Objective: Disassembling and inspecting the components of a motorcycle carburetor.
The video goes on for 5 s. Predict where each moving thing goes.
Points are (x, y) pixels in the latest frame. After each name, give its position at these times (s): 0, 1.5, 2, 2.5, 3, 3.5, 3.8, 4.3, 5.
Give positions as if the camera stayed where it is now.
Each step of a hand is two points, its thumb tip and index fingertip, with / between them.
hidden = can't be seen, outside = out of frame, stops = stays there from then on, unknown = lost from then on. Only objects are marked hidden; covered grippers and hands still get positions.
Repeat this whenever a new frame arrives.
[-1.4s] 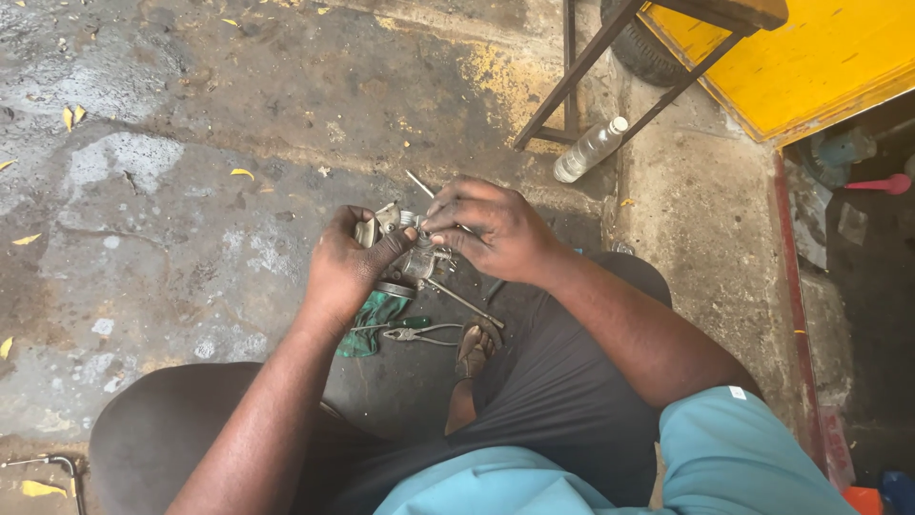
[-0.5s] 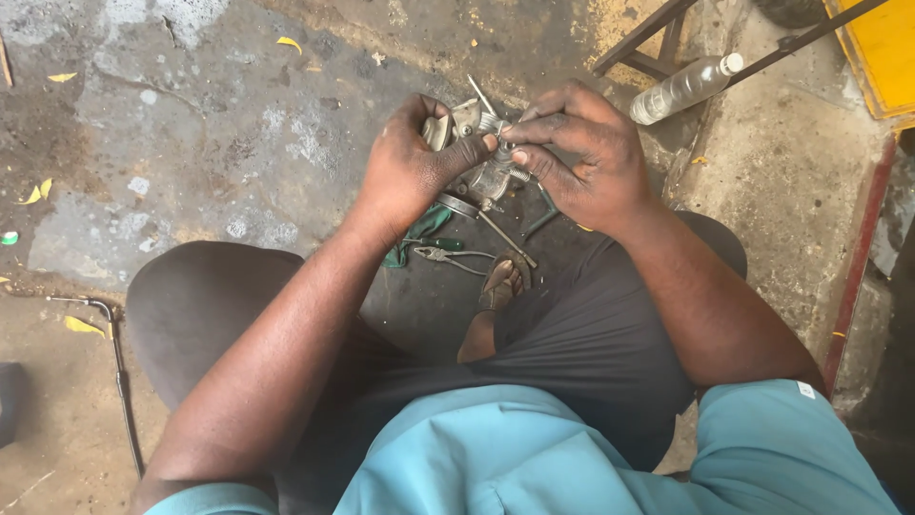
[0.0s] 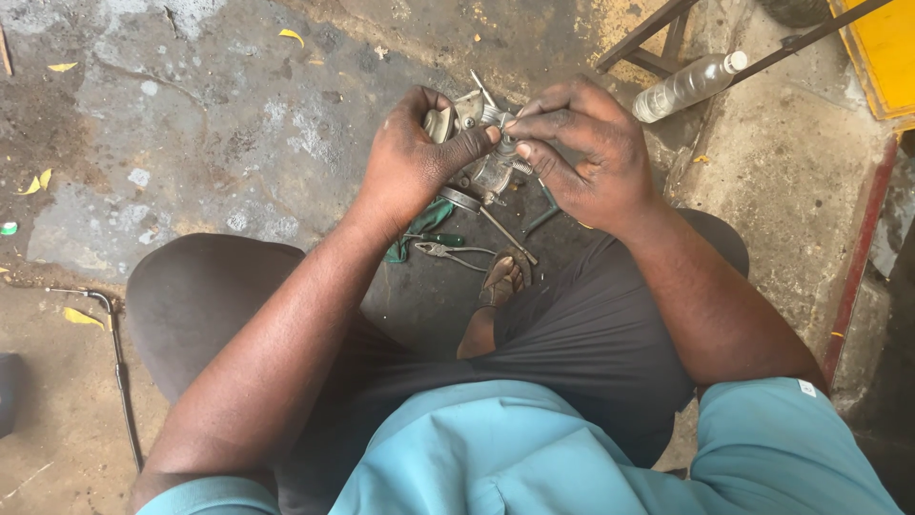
left hand: (494, 138)/(449, 118) (496, 143)/(450, 119) (491, 147)/(451, 132) (482, 128)/(434, 120) (485, 137)/(436, 120) (479, 135)/(428, 120) (479, 133)/(433, 128) (478, 134)/(437, 133) (471, 133)/(439, 133)
right hand: (515, 151)/(513, 131) (511, 156)/(520, 140) (504, 167)/(517, 137) (510, 151)/(518, 122) (502, 148)/(511, 131) (496, 151)/(509, 141) (491, 170)/(507, 112) (486, 194)/(507, 119) (481, 189)/(508, 135)

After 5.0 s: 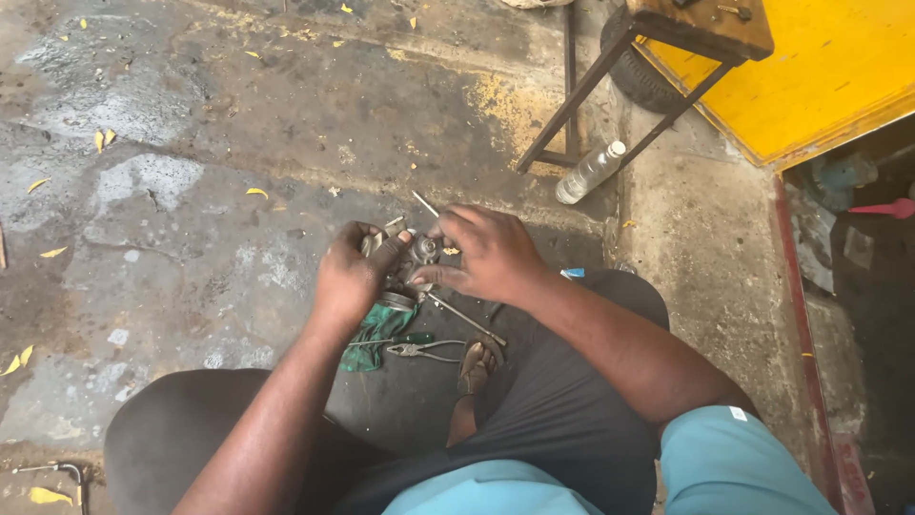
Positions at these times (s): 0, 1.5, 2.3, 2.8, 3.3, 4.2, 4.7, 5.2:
metal carburetor body: (405, 260) (399, 250) (389, 247) hidden hidden (290, 202) (313, 220) (314, 216)
steel pliers: (417, 351) (417, 351) (417, 351) (417, 351) (406, 340) (396, 242) (366, 232) (369, 239)
left hand: (404, 237)/(380, 241) (412, 235)/(368, 228) (400, 230)/(354, 221) unknown
right hand: (419, 281)/(433, 233) (436, 248)/(438, 228) (436, 236)/(440, 218) (426, 316)/(419, 300) (429, 332)/(430, 331) (427, 251)/(412, 224) (461, 234)/(424, 215) (454, 243)/(424, 222)

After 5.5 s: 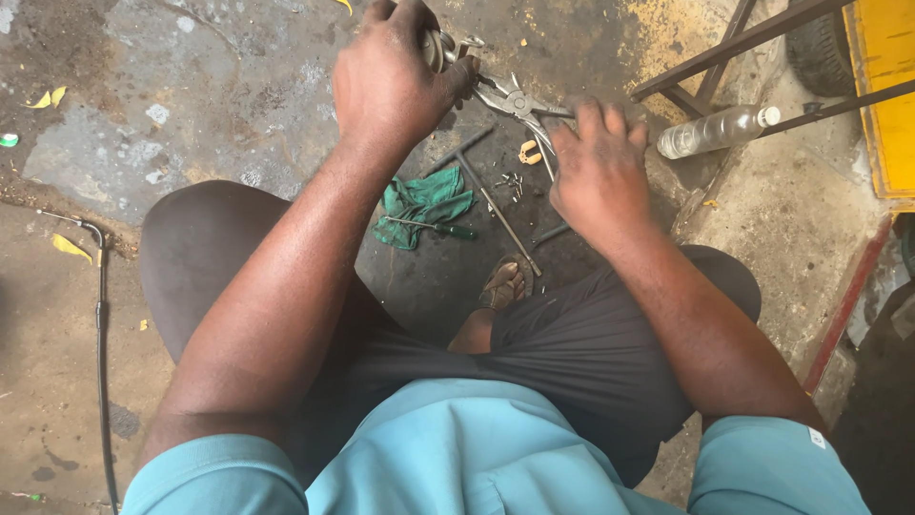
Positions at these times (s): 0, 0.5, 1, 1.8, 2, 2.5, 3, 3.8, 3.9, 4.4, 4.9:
metal carburetor body: (450, 60) (451, 59) (452, 62) (464, 66) (445, 57) (449, 76) (457, 75) (459, 73) (449, 62) (442, 89) (441, 102)
steel pliers: (525, 109) (514, 121) (530, 111) (521, 138) (526, 114) (530, 118) (532, 120) (519, 140) (523, 125) (535, 114) (529, 122)
left hand: (468, 70)/(428, 34) (468, 71)/(432, 31) (465, 72)/(428, 35) (479, 81)/(447, 38) (469, 68)/(425, 29) (465, 81)/(429, 43) (475, 94)/(438, 48) (475, 88)/(442, 46) (470, 73)/(429, 38) (460, 76)/(426, 40) (455, 94)/(427, 57)
right hand: (568, 160)/(551, 122) (553, 175)/(540, 140) (569, 160)/(550, 125) (549, 199)/(514, 163) (563, 170)/(543, 127) (573, 163)/(549, 130) (572, 169)/(552, 139) (544, 193)/(513, 165) (548, 180)/(525, 146) (575, 150)/(555, 126) (572, 161)/(550, 134)

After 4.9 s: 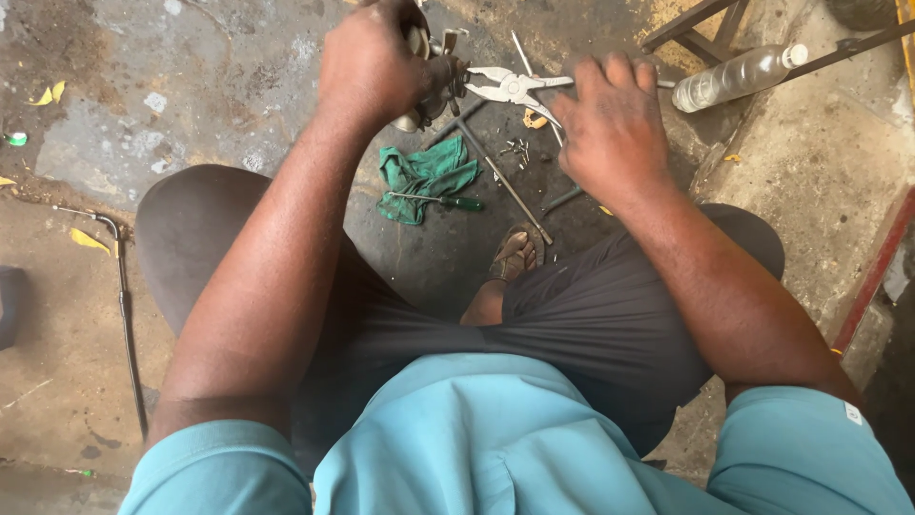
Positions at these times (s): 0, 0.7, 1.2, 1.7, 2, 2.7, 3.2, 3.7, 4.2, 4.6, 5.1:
metal carburetor body: (432, 74) (428, 75) (445, 69) (446, 66) (445, 66) (447, 66) (443, 65) (448, 67) (445, 64) (433, 50) (410, 40)
steel pliers: (520, 87) (528, 101) (527, 112) (522, 113) (522, 114) (519, 115) (524, 102) (517, 125) (511, 127) (512, 116) (496, 170)
left hand: (445, 64)/(414, 28) (464, 85)/(413, 51) (469, 91)/(426, 59) (469, 88)/(424, 56) (467, 89)/(422, 55) (470, 86)/(428, 53) (461, 84)/(417, 41) (471, 92)/(433, 56) (469, 92)/(431, 54) (468, 69)/(411, 34) (428, 15)/(382, 3)
right hand: (575, 126)/(549, 98) (568, 145)/(542, 124) (559, 165)/(538, 133) (558, 168)/(537, 133) (559, 168)/(536, 133) (557, 168)/(537, 133) (547, 159)/(535, 134) (547, 177)/(533, 139) (540, 181)/(523, 144) (538, 174)/(523, 127) (486, 201)/(492, 173)

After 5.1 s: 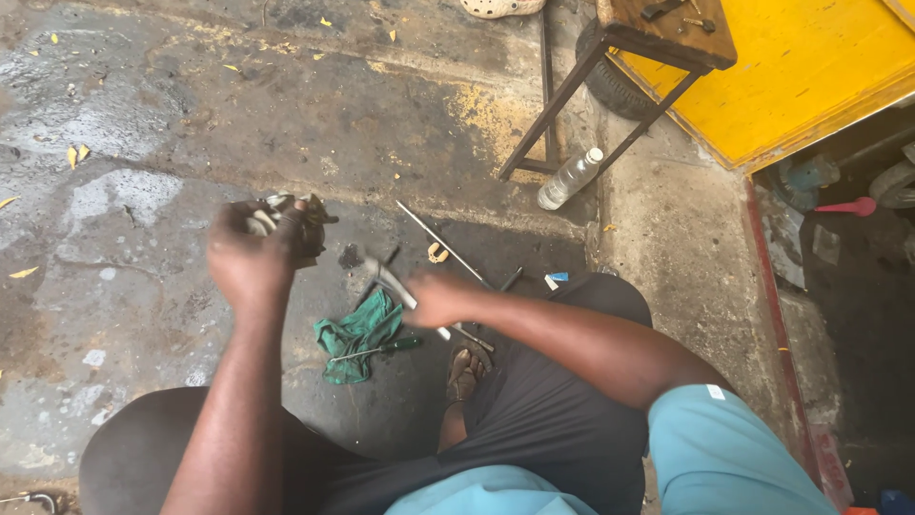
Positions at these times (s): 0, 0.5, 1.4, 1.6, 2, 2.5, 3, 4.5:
metal carburetor body: (290, 229) (315, 241) (349, 267) (351, 264) (359, 265) (359, 260) (352, 274) (349, 280)
steel pliers: (403, 292) (389, 389) stops
left hand: (296, 210)/(262, 213) (309, 210)/(295, 216) (346, 234)/(329, 241) (352, 234)/(333, 236) (353, 228)/(345, 235) (345, 220)/(351, 231) (332, 230)/(359, 228) (325, 223)/(367, 226)
right hand: (409, 319)/(408, 294) (391, 368)/(379, 338) (376, 278)/(366, 233) (366, 278)/(381, 242) (375, 274)/(376, 229) (373, 272)/(367, 217) (377, 265)/(361, 239) (374, 277)/(362, 250)

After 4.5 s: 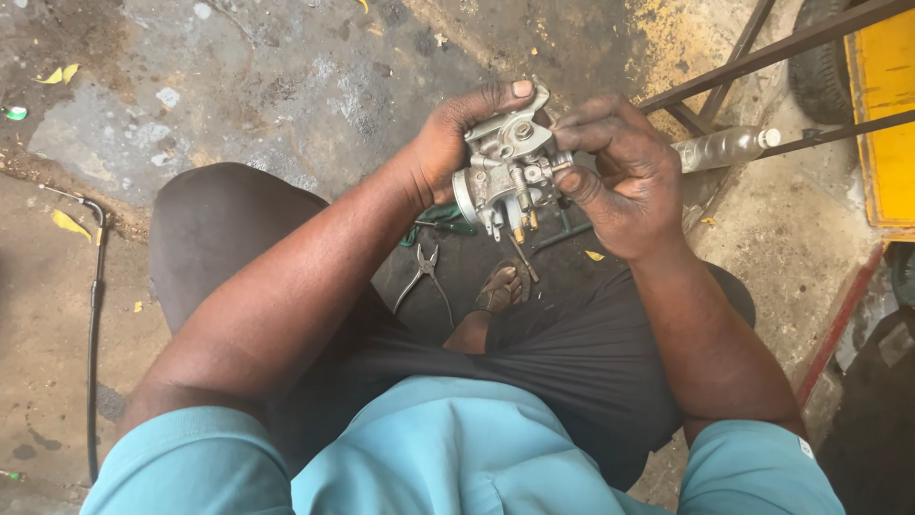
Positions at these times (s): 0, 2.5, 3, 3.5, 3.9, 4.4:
metal carburetor body: (509, 166) hidden hidden hidden (526, 85) (523, 108)

